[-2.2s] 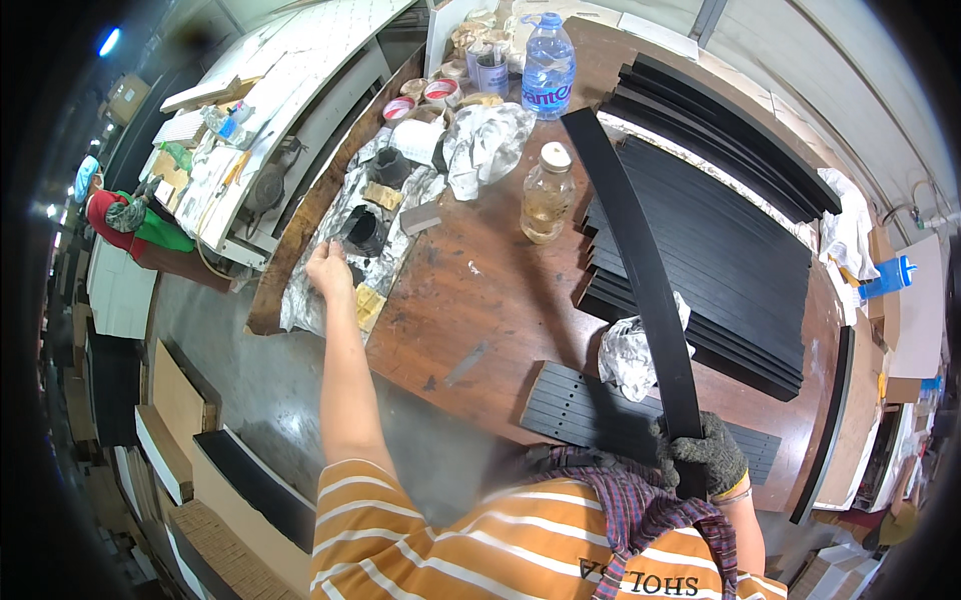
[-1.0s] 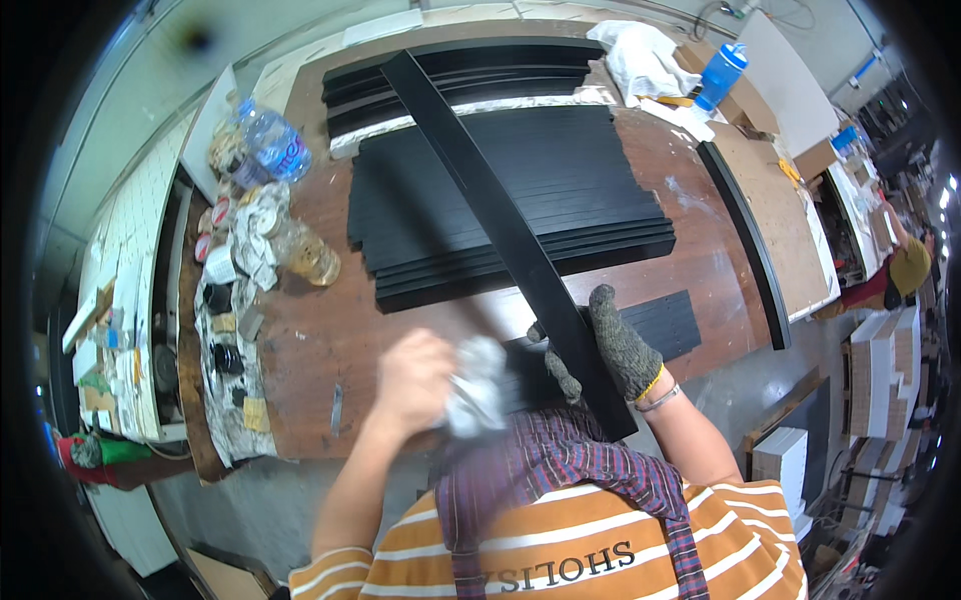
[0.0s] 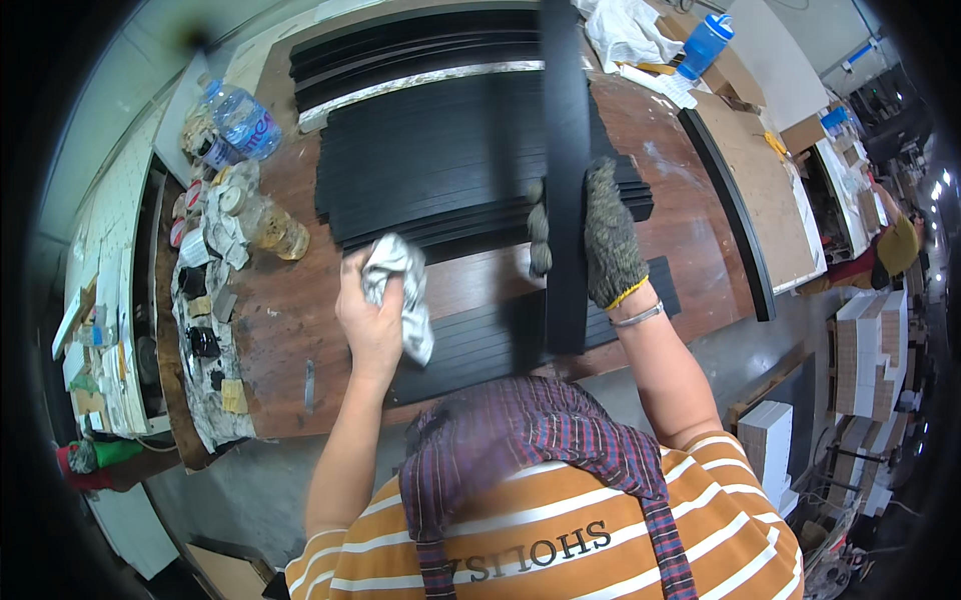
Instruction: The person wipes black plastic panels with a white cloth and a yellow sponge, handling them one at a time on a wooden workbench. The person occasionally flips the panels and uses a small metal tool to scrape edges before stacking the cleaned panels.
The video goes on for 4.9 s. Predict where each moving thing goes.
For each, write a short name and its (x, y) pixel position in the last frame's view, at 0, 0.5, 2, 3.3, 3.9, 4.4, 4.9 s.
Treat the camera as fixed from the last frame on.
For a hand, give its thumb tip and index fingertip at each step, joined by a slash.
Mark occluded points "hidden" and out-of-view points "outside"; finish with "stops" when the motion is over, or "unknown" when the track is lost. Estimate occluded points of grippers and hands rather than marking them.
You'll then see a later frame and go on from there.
black plastic panel: (566, 165) (437, 196) (482, 205) (432, 288) (428, 284) (468, 282) (445, 313)
stained white cloth: (401, 288) (438, 238) (388, 264) (383, 350) (411, 365) (352, 311) (281, 245)
left hand: (393, 278)/(384, 253) (460, 273)/(481, 259) (385, 242)/(389, 211) (366, 273)/(387, 274) (406, 294)/(412, 311) (369, 286)/(355, 267) (267, 221)/(254, 212)
right hand: (594, 162)/(534, 190) (500, 277)/(485, 264) (546, 253)/(496, 299) (553, 376)/(551, 364) (528, 334)/(525, 288) (539, 350)/(519, 335) (531, 368)/(512, 381)

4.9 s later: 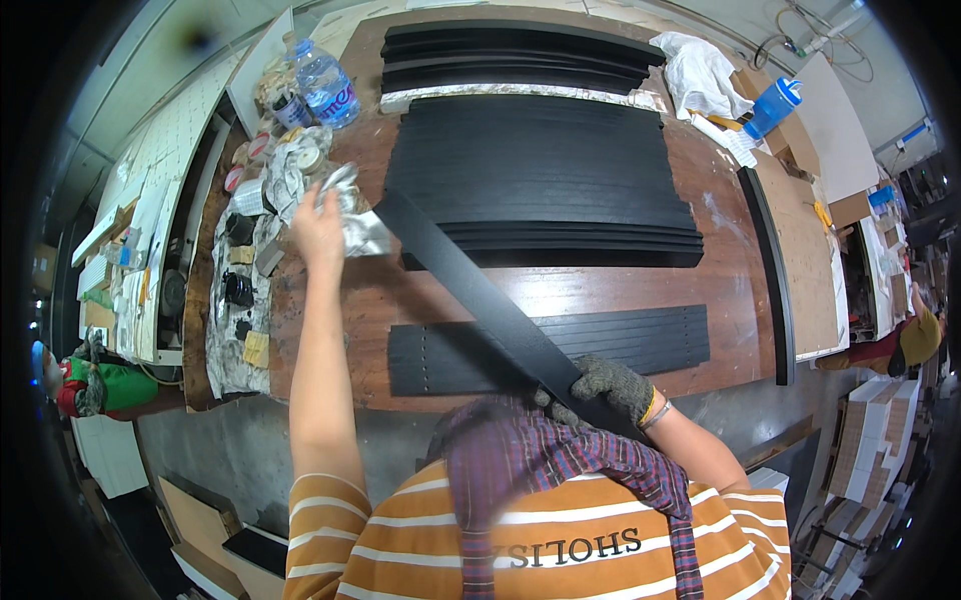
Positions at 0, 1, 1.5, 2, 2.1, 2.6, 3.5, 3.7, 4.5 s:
black plastic panel: (499, 315) (702, 198) (712, 166) (591, 78) (577, 78) (563, 17) (523, 28) (520, 29) (525, 23)
stained white cloth: (350, 214) (548, 355) (604, 314) (488, 316) stops
left hand: (338, 188)/(325, 176) (527, 362)/(552, 355) (577, 348)/(606, 336) (481, 332)/(492, 311) (484, 335)/(496, 314) (491, 344)/(501, 321) stops
right hand: (569, 383)/(546, 393) (772, 148)/(709, 132) (733, 173)/(671, 157) (637, 176)/(647, 157) (634, 156)/(649, 128) (589, 35)/(590, 13) (552, 45)/(549, 25) (550, 46)/(545, 25) (601, 257)/(601, 242)

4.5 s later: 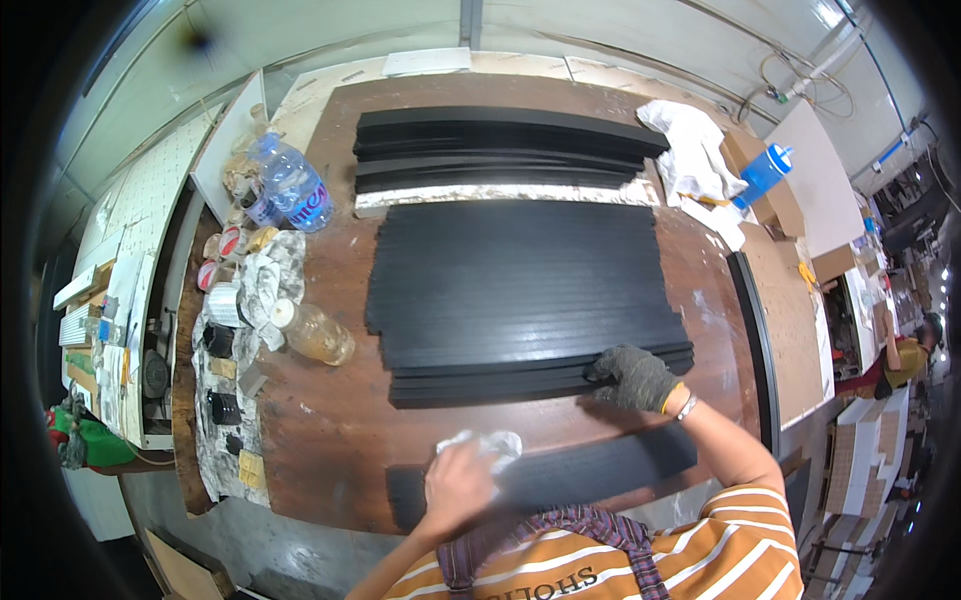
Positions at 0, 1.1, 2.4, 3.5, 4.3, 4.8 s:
black plastic panel: (548, 454) (548, 454) (542, 441) (532, 448) (461, 496) (444, 476)
black plastic panel: (541, 378) (543, 398) (540, 360) hidden hidden hidden
stained white cloth: (490, 449) (392, 476) (394, 461) (384, 365) (449, 405) (449, 405)
left hand: (486, 474)/(494, 455) (392, 492)/(379, 472) (394, 478)/(380, 454) (409, 422)/(385, 402) (414, 466)/(428, 461) (358, 468)/(355, 460)
right hand: (593, 387)/(593, 368) (605, 409)/(600, 384) (600, 413)/(602, 406) (611, 513)/(632, 490) (578, 532)/(595, 503) (595, 526)/(608, 492)

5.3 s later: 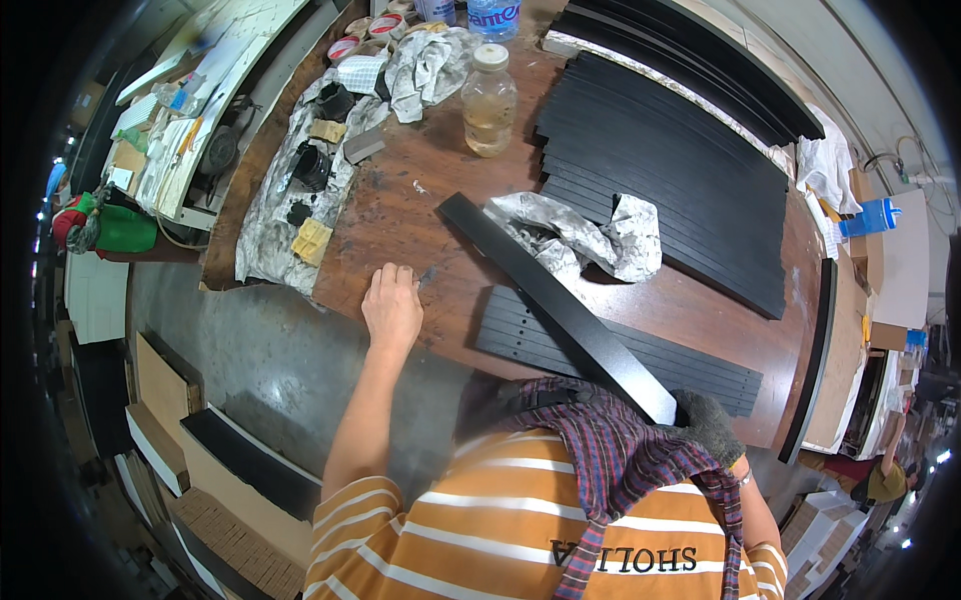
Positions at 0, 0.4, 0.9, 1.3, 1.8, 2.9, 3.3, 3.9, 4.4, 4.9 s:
black plastic panel: (563, 304) (572, 315) (585, 320) (584, 324) (587, 322) (581, 311) (591, 314) (631, 304) (672, 309) (666, 315)
small metal scraper blade: (422, 277) (424, 290) (439, 203) (460, 229) (553, 307) (411, 268) stops
yellow sponge: (311, 242) (311, 242) (311, 242) (311, 242) (311, 242) (312, 236) (424, 197) (593, 294) (710, 353) (304, 211)
left hand: (418, 289)/(408, 275) (413, 303)/(406, 290) (445, 219)/(441, 209) (463, 234)/(460, 227) (541, 302)/(541, 296) (318, 244)/(299, 227) (428, 210)/(412, 189) (567, 313)/(574, 274) (649, 367)/(684, 334) (309, 218)/(290, 200)
right hand: (653, 430)/(667, 400) (696, 441)/(698, 438) (711, 426)/(713, 435) (710, 429)/(712, 430) (716, 428)/(716, 434) (711, 431)/(708, 423) (718, 424)/(712, 409) (753, 395)/(759, 365) (753, 383)/(769, 351) (764, 383)/(764, 363)

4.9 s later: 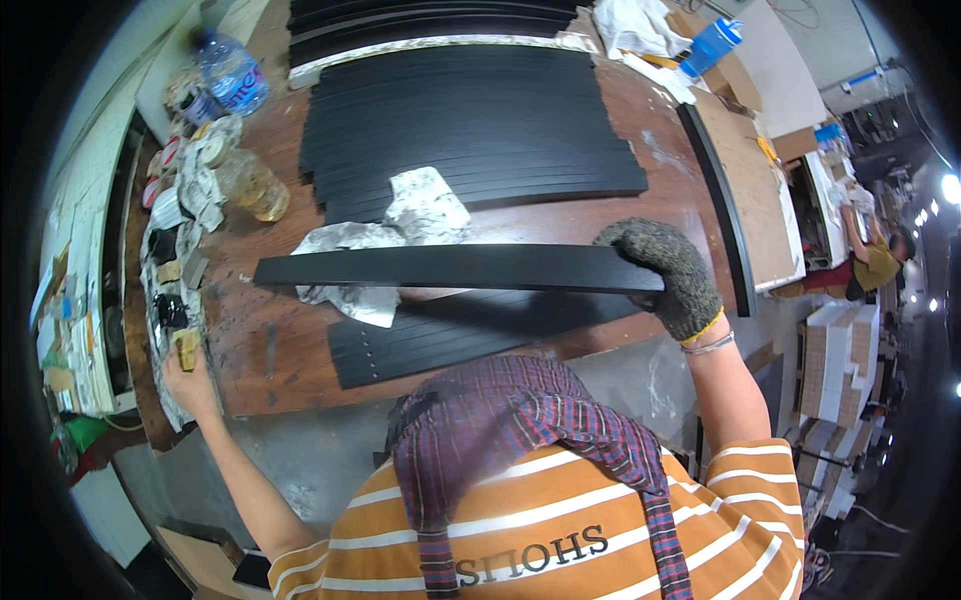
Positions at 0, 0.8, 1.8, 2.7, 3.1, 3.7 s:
black plastic panel: (468, 267) (468, 256) (465, 296) (503, 265) (466, 273) (489, 307)
stained white cloth: (390, 232) (387, 225) (431, 268) (338, 270) (506, 280) (299, 271)
left hand: (194, 351)/(174, 345) (391, 287)/(377, 269) (398, 279)/(417, 258) (326, 281)/(309, 254) (467, 299)/(501, 265) (301, 275)/(306, 261)
right hand: (630, 268)/(613, 250) (618, 284)/(611, 238) (589, 328)/(569, 302) (633, 370)/(626, 327) (607, 353)/(598, 308) (606, 324)/(602, 280)

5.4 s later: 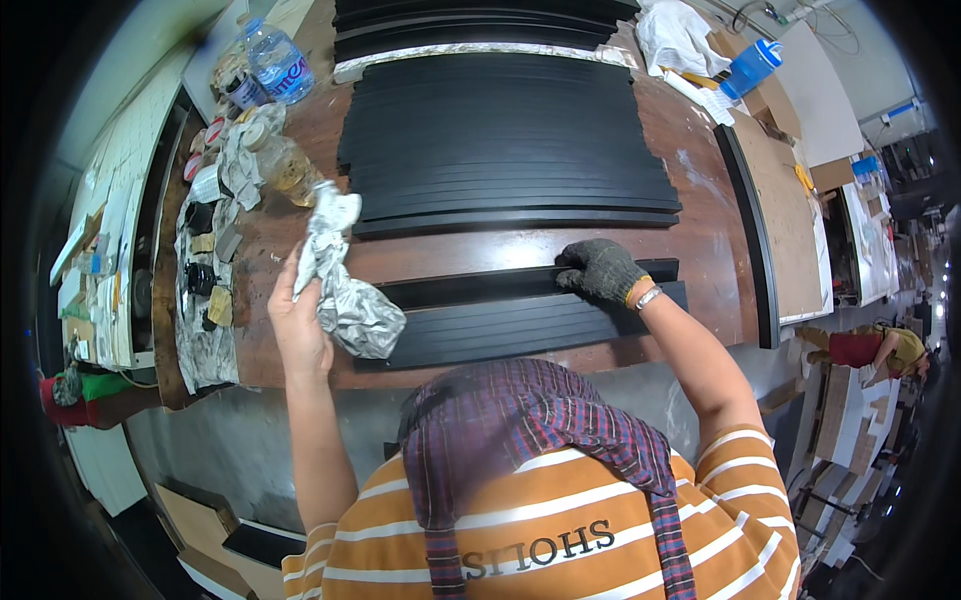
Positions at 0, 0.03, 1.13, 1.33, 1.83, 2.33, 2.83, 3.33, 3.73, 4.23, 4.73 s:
black plastic panel: (510, 282) (510, 282) (496, 160) (453, 128) (593, 174) (623, 201) (687, 225) (742, 272) (738, 242) (556, 255) (522, 253)
stained white cloth: (342, 282) (348, 277) (347, 172) (544, 147) (590, 189) (667, 208) (558, 168) (627, 266) (632, 285) (331, 296) (245, 342)
left hand: (317, 279)/(297, 237) (327, 275)/(312, 234) (361, 179)/(363, 178) (520, 200)/(501, 148) (556, 270)/(556, 244) (594, 248)/(630, 191) (525, 250)/(541, 190) (609, 290)/(632, 242) (595, 310)/(620, 253) (315, 307)/(291, 279) (227, 358)/(209, 350)
right hand: (561, 266)/(568, 265) (559, 265)/(568, 264) (528, 278)/(560, 244) (534, 202)/(551, 169) (662, 92)/(622, 67) (717, 141)/(685, 116) (780, 218)/(758, 211) (795, 258)/(776, 250) (752, 207)/(734, 201) (588, 268)/(588, 244) (563, 271)/(572, 240)

